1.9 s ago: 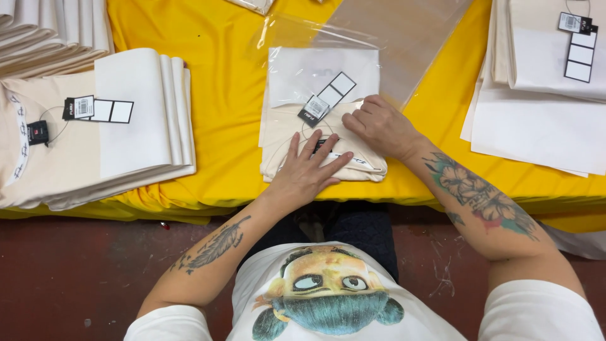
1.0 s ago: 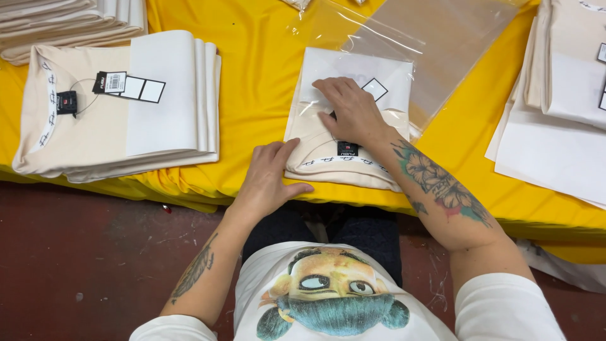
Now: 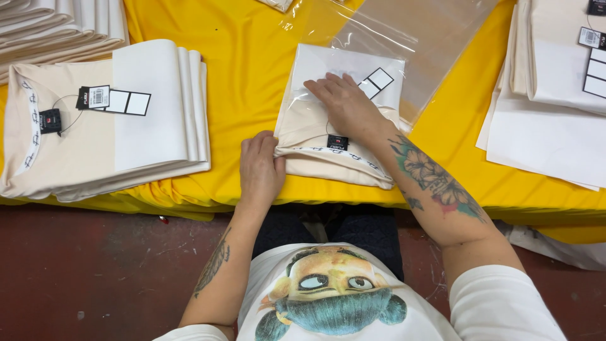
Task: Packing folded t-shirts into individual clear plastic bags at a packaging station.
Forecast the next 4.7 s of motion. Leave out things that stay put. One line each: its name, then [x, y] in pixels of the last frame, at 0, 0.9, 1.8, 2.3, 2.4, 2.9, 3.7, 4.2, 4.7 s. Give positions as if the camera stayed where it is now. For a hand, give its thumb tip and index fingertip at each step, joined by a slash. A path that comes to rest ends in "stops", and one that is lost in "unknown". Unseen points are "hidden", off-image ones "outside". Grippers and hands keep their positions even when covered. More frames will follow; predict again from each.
folded cream t-shirt with tags and white paper: [341, 116] [338, 112] [338, 106] [342, 105] [341, 108] [339, 111] [336, 114] [344, 102] [341, 109]
clear plastic bag: [350, 59] [352, 64] [351, 66] [351, 66] [351, 66] [349, 67] [344, 78] [353, 75] [344, 82]
left hand: [277, 154]/[276, 144] [269, 136]/[268, 126] [330, 183]/[338, 174] [349, 184]/[353, 177] [341, 169]/[351, 161] [336, 177]/[346, 157] [322, 166]/[341, 153] [328, 151]/[358, 141] [330, 151]/[359, 143]
right hand: [330, 102]/[307, 84] [299, 95]/[295, 90] [363, 179]/[371, 169] [367, 182]/[366, 178] [367, 183]/[365, 181] [388, 135]/[379, 122] [364, 119]/[362, 118] [351, 120]/[353, 120] [324, 100]/[326, 98]

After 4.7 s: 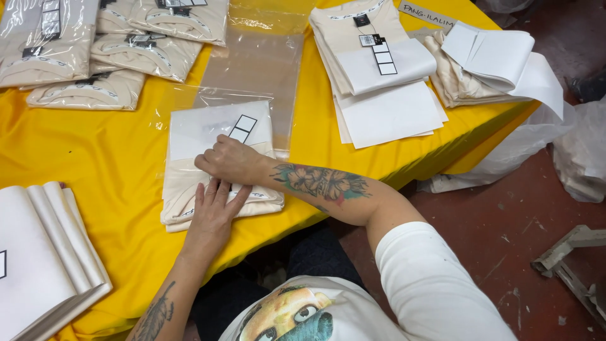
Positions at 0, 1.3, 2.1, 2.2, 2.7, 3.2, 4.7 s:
folded cream t-shirt with tags and white paper: [222, 165] [211, 150] [198, 154] [199, 154] [208, 143] [169, 152] [202, 136]
clear plastic bag: [220, 140] [209, 134] [198, 147] [199, 148] [208, 140] [175, 152] [203, 142]
left hand: [232, 204]/[252, 184] [230, 195]/[241, 182] [219, 190]/[230, 173] [216, 191]/[231, 175] [215, 182]/[228, 155] [153, 184]/[172, 171] [185, 169]/[176, 165]
right hand: [207, 164]/[206, 162] [210, 180]/[209, 177] [244, 172]/[239, 167] [256, 162]/[252, 159] [235, 176]/[236, 178] [218, 191]/[228, 164] [229, 238]/[230, 247]

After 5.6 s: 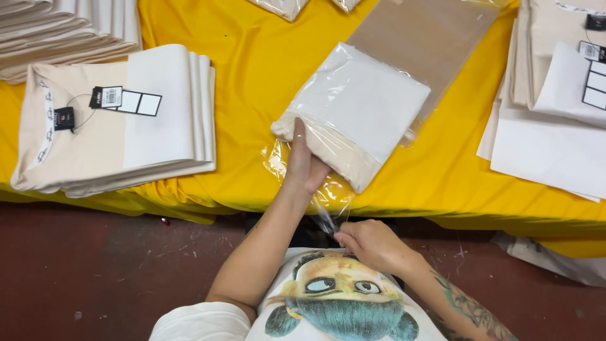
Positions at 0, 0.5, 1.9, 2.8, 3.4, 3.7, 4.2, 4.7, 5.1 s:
folded cream t-shirt with tags and white paper: [352, 116] [337, 115] [340, 107] [361, 117] [399, 83] [375, 103] [376, 100] [370, 103] [370, 103]
clear plastic bag: [347, 123] [332, 125] [337, 115] [357, 125] [392, 103] [365, 116] [367, 115] [361, 115] [358, 117]
left hand: [296, 114]/[322, 115] [283, 131]/[289, 130] [283, 134]/[294, 125] [266, 125]/[304, 131] [348, 136]/[386, 115] [333, 194]/[352, 185] [310, 129]/[328, 118] [269, 170]/[277, 161] [304, 185]/[309, 176]
right hand: [336, 235]/[345, 245] [339, 175]/[318, 154] [311, 224]/[311, 199] [347, 186]/[358, 150] [369, 144]/[357, 119] [323, 270]/[315, 266] [330, 160]/[338, 131] [323, 206]/[329, 198] [349, 166]/[350, 165]

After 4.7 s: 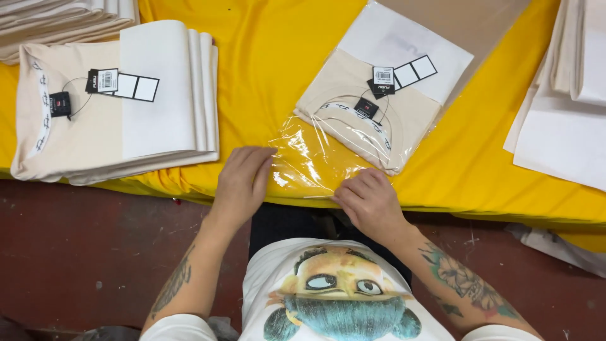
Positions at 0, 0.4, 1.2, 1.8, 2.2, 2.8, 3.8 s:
folded cream t-shirt with tags and white paper: [383, 87] [383, 87] [383, 87] [379, 97] [371, 106] [364, 114] [356, 127]
clear plastic bag: [373, 102] [370, 103] [375, 106] [370, 114] [359, 120] [352, 130] [344, 139]
left hand: [272, 161]/[280, 152] [310, 177]/[315, 168] [305, 203]/[308, 198] [350, 142]/[355, 136] [343, 164]/[347, 158] [365, 190]/[371, 179] [286, 168]/[288, 160]
right hand: [329, 199]/[335, 191] [358, 157]/[359, 156] [322, 187]/[325, 185] [330, 211]/[359, 166] [346, 201]/[384, 140] [353, 207]/[388, 146] [353, 209]/[354, 201]

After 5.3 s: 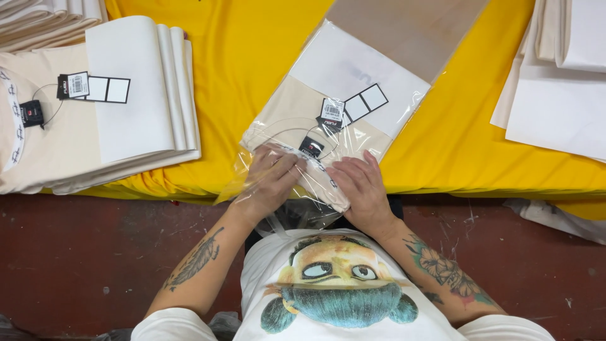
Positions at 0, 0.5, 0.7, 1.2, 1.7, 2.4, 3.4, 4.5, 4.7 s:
folded cream t-shirt with tags and white paper: [336, 114] [334, 126] [390, 107] [418, 109] [349, 62] [336, 55] [335, 59] [355, 62] [356, 72]
clear plastic bag: [327, 127] [326, 138] [372, 124] [402, 127] [348, 94] [336, 90] [335, 92] [353, 95] [351, 104]
left hand: [300, 169]/[306, 165] [310, 189]/[315, 165] [307, 167]/[309, 137] [333, 195]/[349, 193] [280, 146]/[293, 131] [298, 161]/[294, 167] [292, 189]/[290, 197] [348, 107]/[358, 80] [372, 95]/[363, 90]
right hand: [324, 191]/[327, 171] [327, 206]/[324, 195] [324, 194]/[328, 170] [356, 162]/[369, 127] [324, 133]/[308, 98] [309, 137]/[294, 91] [308, 142]/[292, 92] [409, 170]/[409, 166] [402, 178]/[412, 153]

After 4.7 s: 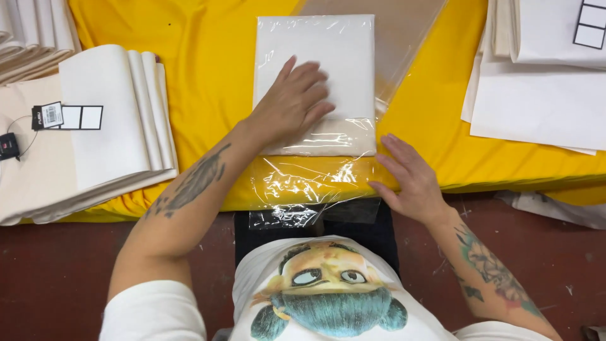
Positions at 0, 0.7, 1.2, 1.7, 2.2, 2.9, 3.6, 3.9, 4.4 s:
folded cream t-shirt with tags and white paper: [315, 85] [313, 90] [314, 89] [314, 89] [314, 89] [314, 89] [314, 80] [308, 80] [350, 65]
clear plastic bag: [314, 116] [317, 115] [334, 109] [321, 121] [307, 100] [313, 85] [310, 74] [303, 78] [346, 64]
left hand: [332, 106]/[326, 101] [373, 63]/[375, 42] [271, 183]/[289, 160] [265, 210]/[273, 176] [257, 158]/[267, 156] [327, 185]/[331, 166] [323, 133]/[312, 104] [298, 133]/[284, 106] [267, 165]/[253, 127]
right hand: [370, 181]/[375, 157] [355, 183]/[356, 152] [357, 181]/[356, 157] [363, 173]/[354, 162] [384, 142]/[377, 149] [383, 119]/[378, 131] [362, 115]/[369, 100] [346, 115]/[371, 89] [400, 59]/[422, 39]

